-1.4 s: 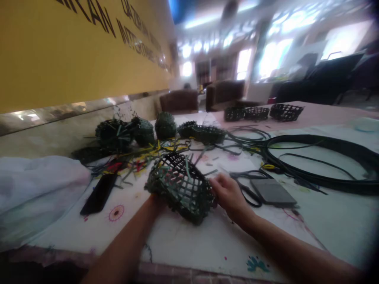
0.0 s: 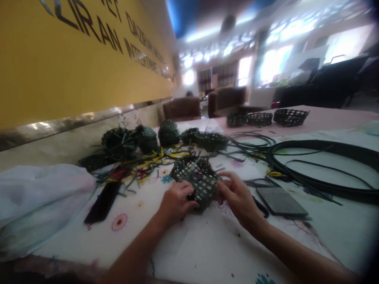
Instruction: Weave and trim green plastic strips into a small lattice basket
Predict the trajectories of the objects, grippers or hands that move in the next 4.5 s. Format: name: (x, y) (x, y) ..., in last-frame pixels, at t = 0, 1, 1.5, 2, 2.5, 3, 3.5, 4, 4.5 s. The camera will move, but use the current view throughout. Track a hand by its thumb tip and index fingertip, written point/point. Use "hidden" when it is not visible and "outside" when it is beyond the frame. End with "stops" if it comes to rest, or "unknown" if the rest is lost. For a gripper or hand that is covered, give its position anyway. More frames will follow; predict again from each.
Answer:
green woven lattice basket: (195, 181) (196, 179) (191, 178) (190, 177) (189, 177) (189, 178) (188, 179) stops
black-handled scissors: (256, 188) (256, 188) (256, 188) (241, 186) stops
left hand: (198, 206)/(194, 199) (207, 216)/(213, 216) (199, 201)/(194, 198) (193, 194)/(192, 194) (190, 195)/(188, 193) (187, 196)/(185, 190) (191, 196)/(188, 195) (189, 194)/(190, 191) (187, 193)/(190, 188)
right hand: (215, 181)/(217, 179) (221, 210)/(219, 217) (222, 205)/(223, 210) (242, 199)/(244, 193) (248, 198)/(241, 185) (249, 196)/(242, 183) (248, 202)/(240, 190) (252, 200)/(242, 191) unknown

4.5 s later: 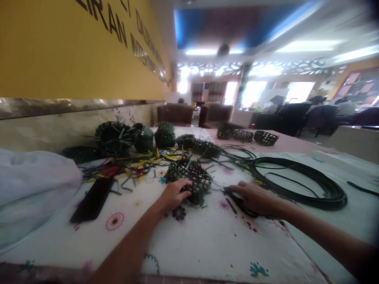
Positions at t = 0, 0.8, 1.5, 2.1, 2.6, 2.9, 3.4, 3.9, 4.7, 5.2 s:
green woven lattice basket: (189, 181) (189, 180) (190, 176) (197, 178) (198, 179) (195, 182) (186, 167) (177, 159) (175, 162) (176, 165)
black-handled scissors: (231, 192) (231, 192) (228, 194) (228, 199) (225, 206) (227, 211) (226, 207) (219, 205) (209, 199) (207, 196)
left hand: (190, 193)/(192, 189) (192, 194)/(192, 190) (190, 190)/(189, 187) (191, 192)/(192, 187) (182, 175)/(176, 170) (185, 180)/(180, 174) (180, 174)/(173, 169) (181, 173)/(161, 163) (179, 173)/(159, 167) (182, 176)/(162, 169)

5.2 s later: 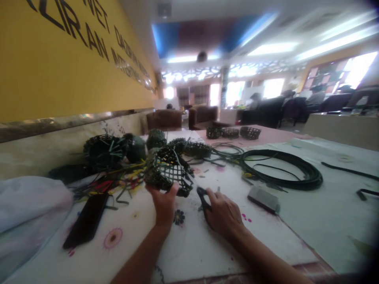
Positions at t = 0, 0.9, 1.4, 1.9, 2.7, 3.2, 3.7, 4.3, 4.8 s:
green woven lattice basket: (169, 170) (166, 175) (179, 181) (178, 182) (174, 183) (181, 185) (189, 187) (186, 191) (187, 193)
black-handled scissors: (203, 196) (205, 195) (202, 202) (202, 204) (213, 191) (216, 185) (229, 185) stops
left hand: (175, 181)/(156, 177) (164, 177)/(152, 177) (169, 178)/(165, 179) (168, 179)/(165, 180) (161, 178)/(160, 181) unknown
right hand: (213, 207)/(207, 192) (206, 205)/(204, 193) (207, 216)/(201, 198) (202, 219)/(200, 198) (213, 200)/(211, 186) (217, 187)/(214, 180) (206, 186)/(203, 175) (205, 191)/(201, 178) (207, 194)/(200, 181)

